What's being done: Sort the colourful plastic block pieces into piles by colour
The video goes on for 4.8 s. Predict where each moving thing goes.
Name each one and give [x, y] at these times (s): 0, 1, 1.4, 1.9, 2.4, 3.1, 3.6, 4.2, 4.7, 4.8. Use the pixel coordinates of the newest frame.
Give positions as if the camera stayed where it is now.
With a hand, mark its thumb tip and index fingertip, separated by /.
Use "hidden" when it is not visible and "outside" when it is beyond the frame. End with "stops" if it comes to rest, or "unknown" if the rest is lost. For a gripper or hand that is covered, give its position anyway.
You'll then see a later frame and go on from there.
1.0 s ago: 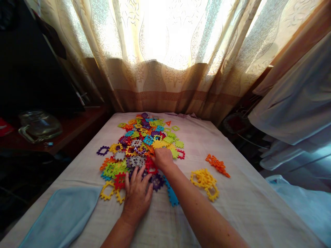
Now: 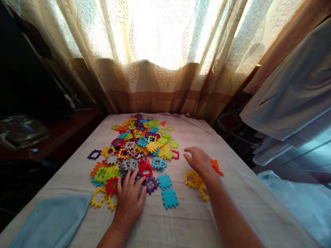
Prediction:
orange triangle piece: hidden [190, 151] [203, 157] [200, 157] stops
bunch of yellow pieces: [195, 182] [195, 182] [195, 182] [194, 179] [200, 179] [206, 182] stops
solid blue square piece: [170, 198] [170, 198] [170, 198] [170, 198] [170, 198] [167, 195] [166, 198] [175, 177] [175, 170] [173, 168]
left hand: [141, 187]/[145, 178] [141, 187]/[145, 178] [142, 187]/[145, 178] [153, 197]/[158, 184] [155, 199]/[161, 186] [156, 196]/[161, 184] [152, 192]/[158, 182] [149, 190]/[154, 181] stops
right hand: [186, 154]/[184, 151] [196, 153]/[194, 152] [210, 159]/[208, 158] [187, 190]/[182, 174] [193, 183]/[189, 175] [166, 204]/[165, 188] [168, 208]/[164, 195] [175, 183]/[173, 173] [174, 175]/[171, 167] [171, 179]/[168, 170]

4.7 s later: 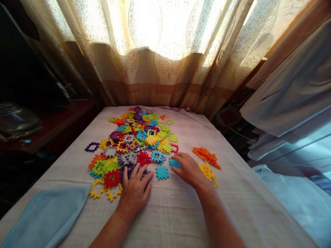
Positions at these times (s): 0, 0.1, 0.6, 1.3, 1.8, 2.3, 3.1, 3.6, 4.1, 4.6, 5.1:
orange triangle piece: [199, 151] [199, 151] [199, 151] [199, 151] [199, 151] [199, 151] [199, 151] [199, 151] [197, 147] [195, 144] [193, 145]
solid blue square piece: [162, 173] [162, 173] [163, 175] [175, 161] hidden hidden hidden hidden hidden hidden hidden
blue square window piece: [158, 157] [158, 157] [158, 157] [158, 157] [156, 157] [156, 161] [174, 161] stops
right hand: [173, 168]/[170, 160] [169, 171]/[167, 163] [163, 181]/[164, 171] [174, 166]/[173, 157] [158, 161]/[157, 155] [156, 167]/[156, 155] [177, 168]/[170, 154] [182, 161]/[178, 149] unknown

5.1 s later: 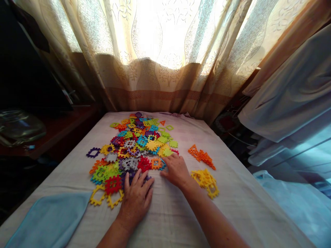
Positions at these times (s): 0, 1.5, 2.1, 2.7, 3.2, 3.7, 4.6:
blue square frame piece: [163, 165] [176, 167] stops
red square piece with round hole: [144, 164] [144, 164] [144, 165] [147, 165] [177, 189] [179, 192] hidden
red perforated square piece: [113, 185] [113, 185] [113, 185] [113, 185] [113, 185] [110, 197] [184, 196]
left hand: [149, 188]/[154, 179] [117, 171]/[119, 165] [109, 170]/[114, 162] [112, 169]/[115, 162] [112, 170]/[115, 162] [114, 187]/[114, 176] [180, 204]/[177, 186]
right hand: [162, 170]/[162, 162] [159, 175]/[154, 170] [143, 172]/[145, 161] [148, 172]/[148, 161] [179, 197]/[176, 184] [184, 201]/[180, 190] [234, 178]/[229, 170]

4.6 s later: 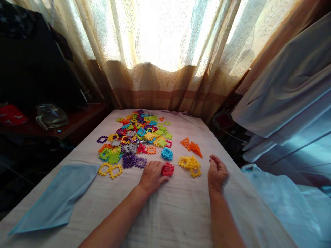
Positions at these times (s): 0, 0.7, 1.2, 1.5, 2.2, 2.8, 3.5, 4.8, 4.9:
bunch of yellow pieces: [190, 165] [185, 163] [205, 168] [207, 169] [213, 171] stops
red perforated square piece: [168, 169] [171, 170] [176, 170] [185, 167] [185, 163] stops
purple square piece: [140, 163] [140, 163] [140, 163] [140, 163] [140, 163] [140, 163] [159, 167] [168, 174] [168, 174]
purple square piece: [129, 160] [129, 160] [129, 160] [129, 160] [129, 160] [130, 161] [132, 162] [168, 171] [168, 171]
left hand: [167, 179]/[166, 166] [167, 177]/[169, 165] [173, 177]/[175, 166] [183, 173]/[183, 164] [138, 168]/[142, 163] [130, 165]/[127, 156] [135, 168]/[133, 157] [153, 170]/[153, 159] [140, 163]/[139, 154]
right hand: [212, 161]/[211, 156] [181, 165]/[179, 161] [202, 168]/[199, 163] [201, 159]/[196, 154] [184, 167]/[182, 161] [154, 173]/[151, 165] [160, 172]/[159, 163] [181, 168]/[178, 166] [180, 168]/[178, 166]

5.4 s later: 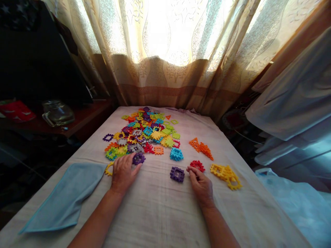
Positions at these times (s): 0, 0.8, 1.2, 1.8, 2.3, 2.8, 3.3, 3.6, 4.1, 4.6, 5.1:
purple square piece: [139, 158] [177, 174] [177, 174] [177, 174] hidden hidden hidden hidden hidden hidden hidden
purple square piece: hidden [139, 160] [140, 159] [156, 166] [177, 172] stops
left hand: [140, 164]/[137, 154] [170, 176]/[168, 165] [147, 172]/[149, 164] [156, 172]/[156, 161] [176, 179]/[175, 163] [151, 166]/[152, 161] [150, 166]/[152, 160] [150, 165]/[152, 160] [147, 163]/[150, 159] stops
right hand: [190, 171]/[186, 168] [190, 171]/[186, 168] [189, 171]/[186, 168] [190, 171]/[185, 168] [190, 171]/[186, 167] [178, 159]/[179, 148] [177, 159]/[175, 148] [175, 160]/[174, 148] [177, 147]/[176, 142] [178, 146]/[180, 143] [182, 148]/[185, 146]

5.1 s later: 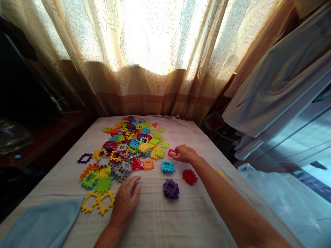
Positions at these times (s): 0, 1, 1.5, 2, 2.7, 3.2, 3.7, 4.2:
red square frame piece: [172, 154] [183, 169] stops
orange square piece: [148, 165] [147, 165] [167, 151] [190, 153] [185, 149] [187, 150] stops
red triangle piece: [137, 164] [137, 164] [137, 164] [137, 164] [137, 164] [137, 164] [143, 160] [187, 165]
left hand: [138, 184]/[140, 178] [134, 182]/[136, 176] [134, 182]/[137, 177] [134, 182]/[137, 177] [132, 182]/[136, 177] [127, 182]/[131, 180] [129, 181]/[131, 179] [130, 181]/[132, 178]
right hand: [173, 159]/[176, 155] [150, 168]/[147, 165] [166, 155]/[166, 148] [193, 157]/[198, 148] [188, 150]/[187, 141] [140, 169]/[141, 163] [149, 161]/[148, 161] [191, 162]/[189, 159]

